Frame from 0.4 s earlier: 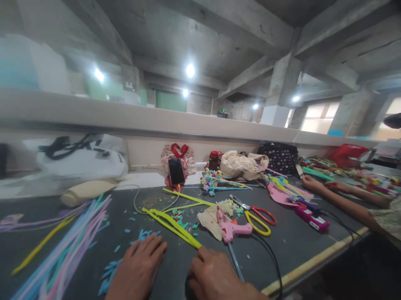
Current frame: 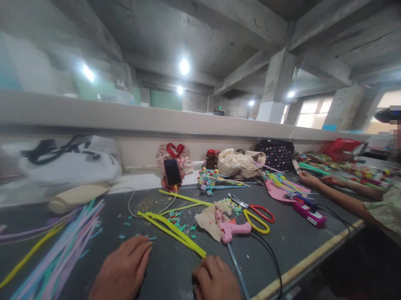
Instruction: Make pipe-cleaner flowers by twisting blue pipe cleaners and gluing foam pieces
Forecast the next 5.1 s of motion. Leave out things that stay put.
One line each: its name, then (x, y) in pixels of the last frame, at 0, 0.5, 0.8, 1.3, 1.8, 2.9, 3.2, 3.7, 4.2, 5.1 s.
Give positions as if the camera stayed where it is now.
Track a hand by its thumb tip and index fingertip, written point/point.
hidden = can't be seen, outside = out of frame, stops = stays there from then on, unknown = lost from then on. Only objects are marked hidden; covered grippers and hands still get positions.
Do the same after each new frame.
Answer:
pile of short blue pieces: (127, 261) (140, 247) (138, 249) (135, 258) (98, 272) (97, 261) (91, 269) outside stops
bunch of yellow pipe cleaners: (173, 231) (173, 231) (173, 231) (173, 231) (173, 231) (178, 199) (179, 203) (164, 205) (176, 208) (176, 208)
bundle of pastel pipe cleaners: (61, 252) (61, 252) (61, 252) (61, 252) (61, 252) (61, 252) (61, 252) (34, 264) (47, 295) outside
left hand: (150, 254)/(154, 247) (145, 253)/(148, 248) (142, 255)/(146, 253) (145, 256)/(145, 245) (142, 252)/(151, 248) (140, 256)/(146, 255) (141, 257)/(147, 257) (61, 273)/(76, 263) (37, 285)/(54, 267) (38, 278)/(43, 268)
right hand: (199, 280)/(196, 277) (203, 281)/(197, 280) (204, 284)/(197, 289) (203, 284)/(198, 290) (202, 287)/(198, 290) (198, 201)/(198, 203) (195, 202)/(195, 202) (174, 212)/(176, 214) (132, 248)/(133, 253) (111, 257)/(106, 264)

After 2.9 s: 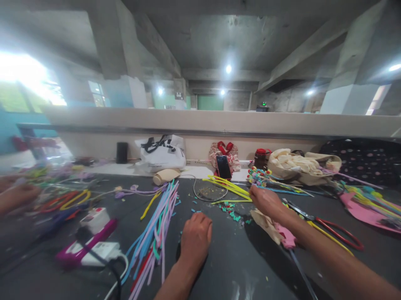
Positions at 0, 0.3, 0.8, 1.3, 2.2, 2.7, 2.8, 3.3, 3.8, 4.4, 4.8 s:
pile of short blue pieces: (191, 217) (189, 220) (182, 237) stops
bunch of yellow pipe cleaners: (235, 189) (233, 193) (223, 191) (232, 197) stops
bundle of pastel pipe cleaners: (155, 230) (155, 230) (163, 207) (166, 228) (161, 234) (156, 244) (156, 248) (155, 245) (155, 245) (160, 238) (160, 236)
lilac pipe cleaner: hidden hidden hidden hidden hidden hidden hidden hidden (152, 205) (153, 215) (148, 219)
bunch of blue pipe cleaners: hidden hidden hidden hidden (155, 228) (160, 226) (164, 229) (171, 225) (194, 223) stops
left hand: (209, 225)/(212, 227) (210, 227)/(213, 228) (170, 217)/(174, 215) (159, 220)/(163, 213) (161, 216)/(161, 211) (165, 214)/(167, 218) (167, 216)/(168, 221) (165, 218)/(168, 226) (145, 225)/(148, 217) (155, 231)/(156, 235) (151, 235)/(154, 240)
right hand: (252, 195)/(252, 197) (247, 196)/(246, 196) (231, 199)/(232, 202) (202, 218)/(202, 222) (192, 218)/(189, 222) (165, 212)/(168, 220) (165, 215)/(168, 220) (168, 215)/(172, 219) (188, 212)/(190, 219) (187, 216)/(190, 223) (187, 219)/(189, 226)

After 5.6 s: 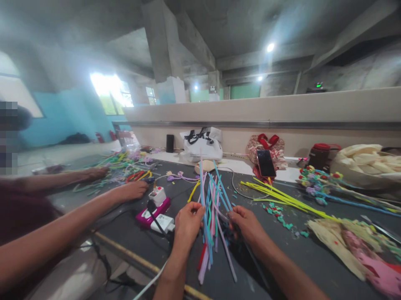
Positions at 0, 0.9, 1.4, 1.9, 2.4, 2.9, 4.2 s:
pile of short blue pieces: (232, 233) (232, 233) (232, 233) (232, 233) (232, 233) (238, 219) (233, 207)
bundle of pastel pipe cleaners: (209, 222) (209, 222) (209, 222) (212, 199) (209, 201) (204, 212) (204, 212)
bunch of blue pipe cleaners: (235, 218) (230, 215) (229, 213) (241, 211) (248, 210) (252, 207) (251, 222)
right hand: (229, 213)/(231, 221) (228, 208)/(231, 218) (227, 209)/(228, 217) (237, 201)/(237, 210) (243, 199)/(242, 205) (246, 200)/(247, 205) (275, 194)/(270, 198)

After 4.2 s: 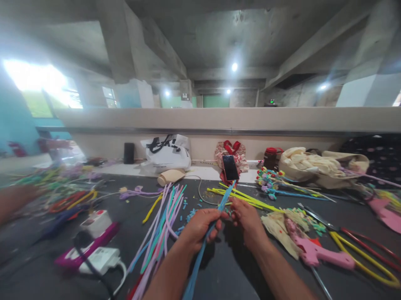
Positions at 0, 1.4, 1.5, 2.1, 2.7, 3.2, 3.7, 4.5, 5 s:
bunch of blue pipe cleaners: (210, 232) (224, 248) (224, 250) (229, 246) (227, 248) (219, 250) (215, 248) (148, 233) (148, 238)
single blue pipe cleaner: hidden hidden hidden hidden hidden (233, 251) (232, 253) (230, 256) (221, 259)
left hand: (223, 212)/(227, 216) (231, 220)/(236, 227) (231, 220)/(236, 229) (221, 217)/(219, 221) (238, 227)/(234, 238) (219, 209)/(218, 215) (234, 223)/(232, 229) (192, 197)/(192, 194) (234, 218)/(230, 221)
right hand: (232, 199)/(229, 203) (228, 211)/(230, 218) (227, 211)/(230, 218) (234, 207)/(234, 214) (231, 205)/(229, 212) (231, 206)/(228, 210) (234, 201)/(232, 203) stops

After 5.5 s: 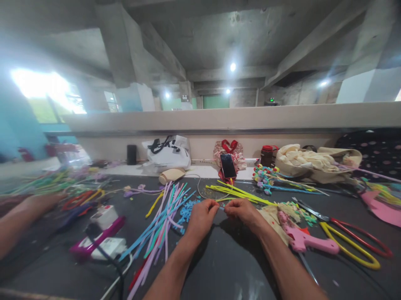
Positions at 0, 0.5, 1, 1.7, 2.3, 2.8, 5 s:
single blue pipe cleaner: (205, 251) (194, 254) (193, 249) (190, 252) (191, 249) (197, 244) (197, 237)
left hand: (217, 207)/(220, 210) (219, 205)/(218, 205) (219, 206)/(217, 208) (215, 200)/(213, 205) (216, 202)/(214, 206) (221, 205)/(221, 210) (212, 202)/(212, 200)
right hand: (225, 210)/(227, 213) (219, 205)/(215, 203) (218, 208)/(216, 206) (263, 227)/(258, 228) (245, 209)/(241, 210) (233, 204)/(234, 208) (218, 200)/(219, 199)

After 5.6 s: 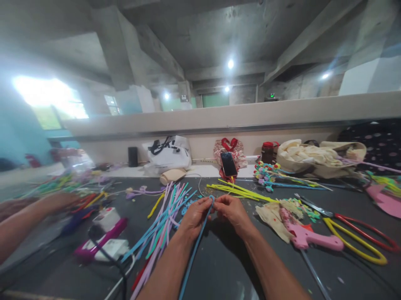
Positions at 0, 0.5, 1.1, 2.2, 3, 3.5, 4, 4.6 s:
single blue pipe cleaner: (196, 245) (196, 244) (193, 246) (196, 248) (197, 252) (198, 253) (203, 252) (203, 247)
small green foam piece: hidden hidden hidden (217, 203) (219, 203) (221, 203) (224, 204) (222, 195)
left hand: (215, 201)/(214, 201) (214, 202)/(212, 202) (213, 204)/(214, 198) (219, 206)/(216, 210) (220, 210)/(216, 214) (219, 205)/(216, 214) (227, 208)/(221, 213) (221, 206)/(218, 212)
right hand: (213, 203)/(216, 206) (215, 209)/(215, 210) (213, 204)/(214, 206) (219, 203)/(213, 204) (224, 204)/(220, 205) (216, 199)/(213, 205) (223, 194)/(220, 199) (231, 188)/(225, 193)

